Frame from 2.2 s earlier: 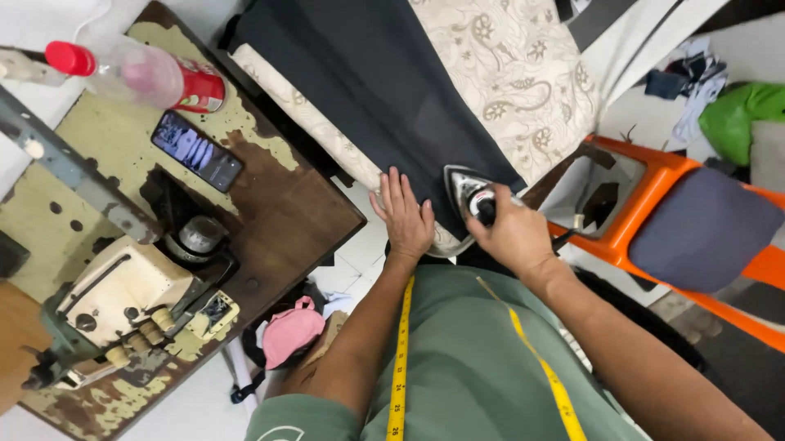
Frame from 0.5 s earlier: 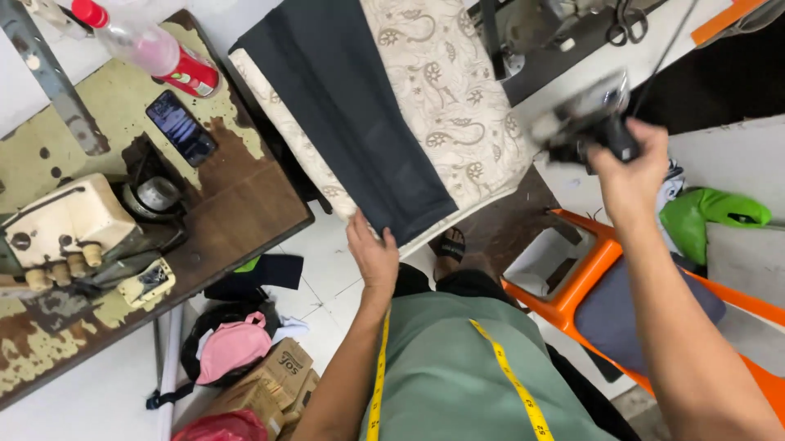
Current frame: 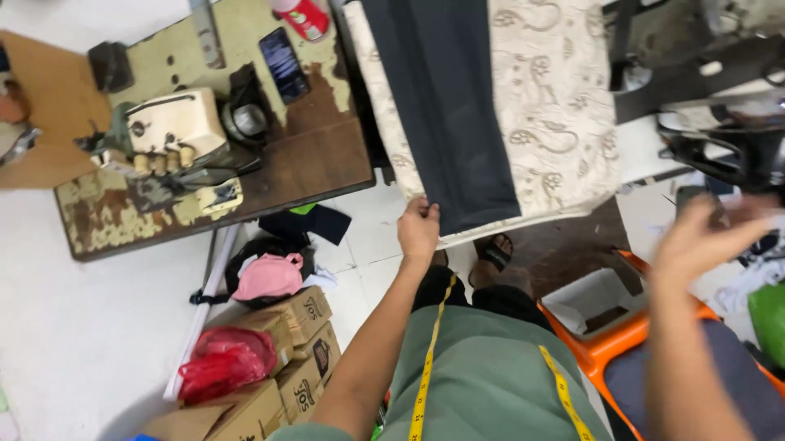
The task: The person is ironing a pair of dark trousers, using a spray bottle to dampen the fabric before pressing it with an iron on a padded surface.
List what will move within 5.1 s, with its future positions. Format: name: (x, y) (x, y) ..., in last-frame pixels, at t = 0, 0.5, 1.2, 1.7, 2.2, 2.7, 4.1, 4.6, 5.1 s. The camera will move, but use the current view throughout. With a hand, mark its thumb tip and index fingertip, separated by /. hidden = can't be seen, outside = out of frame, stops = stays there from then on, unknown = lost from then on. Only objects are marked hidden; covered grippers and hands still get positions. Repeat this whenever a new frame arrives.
black and silver clothes iron: (724, 141) (724, 141) (724, 141) (724, 141) (724, 141) (583, 231) (475, 97) (479, 90) (484, 110)
dark trousers: (442, 104) (469, 109) (474, 52) (474, 49) (458, 67) (468, 93) (469, 13) (470, 10) (466, 5)
left hand: (433, 206)/(428, 203) (488, 270)/(481, 277) (423, 92)/(424, 75) (423, 79)/(405, 45) (427, 84)/(409, 47) (428, 82)/(411, 49) outside outside outside
right hand: (687, 202)/(717, 190) (557, 264)/(567, 263) (525, 81)/(555, 87) outside/(541, 12) (704, 197)/(768, 197) (570, 220)/(598, 201) (439, 55)/(466, 38) (439, 59)/(468, 44) (436, 51)/(468, 46)

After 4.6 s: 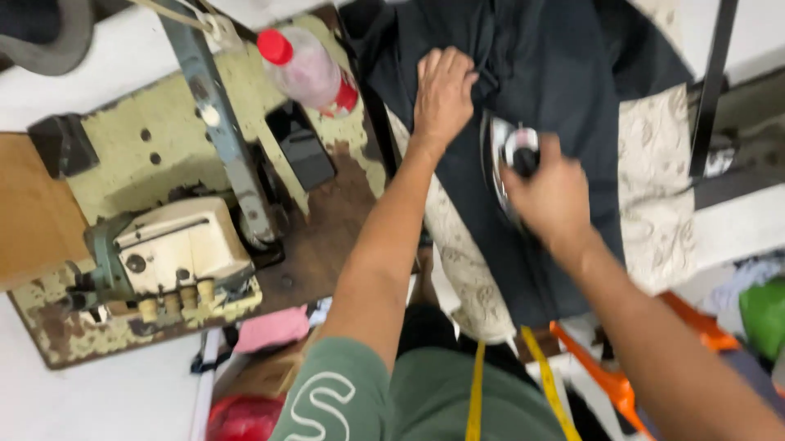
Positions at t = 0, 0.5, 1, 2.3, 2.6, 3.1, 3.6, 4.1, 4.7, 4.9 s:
black and silver clothes iron: (516, 168) (521, 188) (544, 256) (524, 253) (557, 338) outside (775, 233) stops
dark trousers: (534, 116) (535, 118) (528, 141) (527, 162) (541, 191) (511, 156) (479, 184) (470, 175) (633, 136) (510, 143)
left hand: (471, 82)/(470, 82) (469, 82)/(469, 83) (472, 82)/(470, 86) (474, 88)/(472, 80) (539, 104)/(542, 87) (604, 122)/(574, 106) (458, 136)/(453, 147) (424, 132)/(423, 127) outside (400, 15)/(412, 11)
right hand: (505, 179)/(538, 162) (506, 177)/(536, 162) (531, 263)/(558, 244) (525, 269)/(556, 252) (566, 367)/(589, 342) outside (713, 330)/(752, 321) (563, 361)/(570, 352) (582, 378)/(601, 365) (559, 366)/(574, 355)

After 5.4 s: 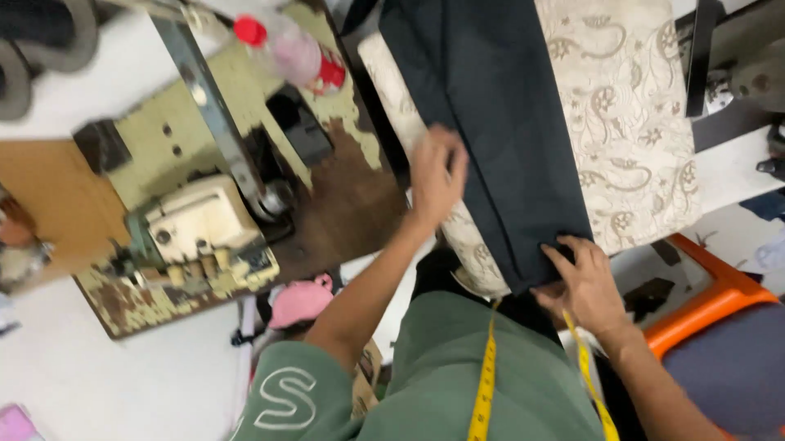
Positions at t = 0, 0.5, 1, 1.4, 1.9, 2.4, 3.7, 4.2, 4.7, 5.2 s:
dark trousers: (497, 129) (509, 128) (505, 88) (508, 93) (510, 77) (524, 79) (519, 122) stops
plastic bottle with red cap and label: (294, 55) (294, 55) (294, 55) (294, 55) (294, 55) (294, 55) (501, 47) (486, 28) (517, 92) (556, 178)
left hand: (463, 149)/(457, 136) (532, 280)/(534, 277) (499, 270)/(503, 264) (417, 47)/(411, 32) outside (375, 2)/(379, 14) (408, 10)/outside (411, 12)/outside (431, 63)/(445, 44) (460, 135)/(478, 122)
right hand: (534, 288)/(543, 244) (594, 259)/(582, 252) (587, 297)/(586, 293) outside outside outside (454, 33)/(472, 36) (430, 21)/(462, 20) (465, 85)/(495, 81) (505, 169)/(527, 166)

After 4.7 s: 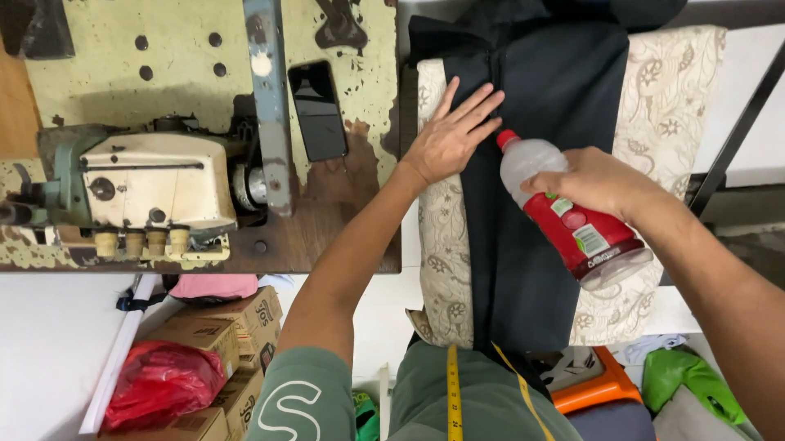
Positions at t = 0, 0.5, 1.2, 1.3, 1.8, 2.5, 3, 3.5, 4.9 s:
dark trousers: (521, 214) (521, 214) (521, 214) (521, 214) (521, 214) (530, 169) (530, 170) (537, 179) (536, 156)
plastic bottle with red cap and label: (568, 211) (569, 298) (570, 418) (569, 434) (348, 298) (339, 274) stops
left hand: (481, 130)/(502, 119) (477, 206)/(499, 203) (485, 318)/(499, 308) (489, 339)/(499, 322) (495, 359)/(502, 334) (456, 80)/(450, 64) (464, 12)/(462, 9) (497, 37)/(483, 48) (489, 39)/(485, 49)
right hand: (526, 185)/(546, 187) (528, 275)/(541, 273) (530, 404)/(543, 382) (524, 431)/(539, 389) (348, 342)/(350, 283) (580, 162)/(597, 133) (582, 72)/(585, 46) (503, 54)/(502, 57) (529, 211)/(536, 190)

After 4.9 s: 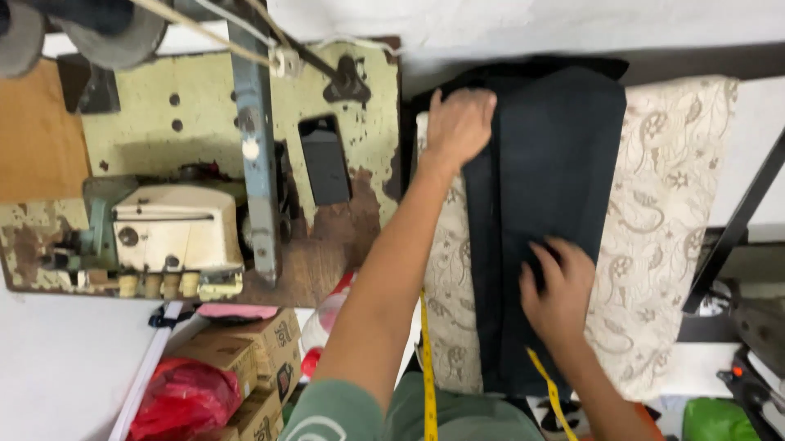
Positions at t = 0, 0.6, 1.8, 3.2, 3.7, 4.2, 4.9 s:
dark trousers: (540, 208) (539, 240) (536, 282) (529, 269) stops
plastic bottle with red cap and label: (329, 318) (329, 318) (329, 318) (329, 318) (329, 318) outside outside
left hand: (489, 98)/(488, 104) (475, 198)/(473, 175) (498, 373)/(507, 364) (503, 267)/(515, 240) (498, 370)/(507, 350) (491, 383)/(500, 364) (492, 383)/(505, 370)
right hand: (530, 266)/(536, 245) (562, 352)/(565, 330) (552, 357)/(549, 340) (502, 410)/(515, 391) (333, 361)/(360, 298) outside outside

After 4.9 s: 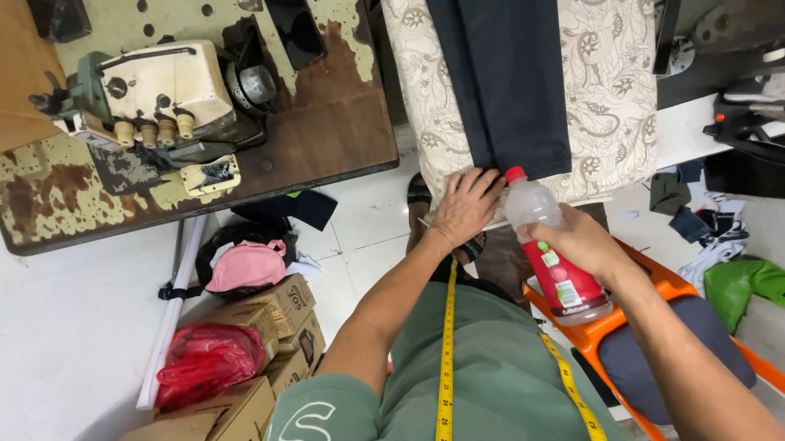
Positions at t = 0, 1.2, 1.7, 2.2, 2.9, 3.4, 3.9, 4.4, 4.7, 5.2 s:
black and silver clothes iron: (751, 123) (751, 123) (751, 123) (751, 123) (751, 123) (751, 123) (751, 123) (605, 220) (527, 209) (517, 163)
plastic bottle with red cap and label: (552, 249) (527, 145) (525, 120) (573, 260) (575, 208) (320, 117) (327, 115) stops
left hand: (497, 198)/(507, 178) (498, 195)/(507, 180) (496, 200)/(509, 178) (486, 184)/(504, 166) (482, 196)/(499, 170) (494, 191)/(502, 181) (494, 179)/(495, 153) (499, 180)/(500, 146) (485, 165)/(501, 145) (483, 71)/(482, 44)
right hand: (507, 240)/(532, 225) (484, 127)/(513, 130) (486, 109)/(515, 105) (538, 245)/(557, 235) (549, 212)/(585, 175) (315, 154)/(322, 86) (725, 164)/outside (612, 220)/(630, 190) (523, 218)/(542, 185) (510, 158)/(540, 138)

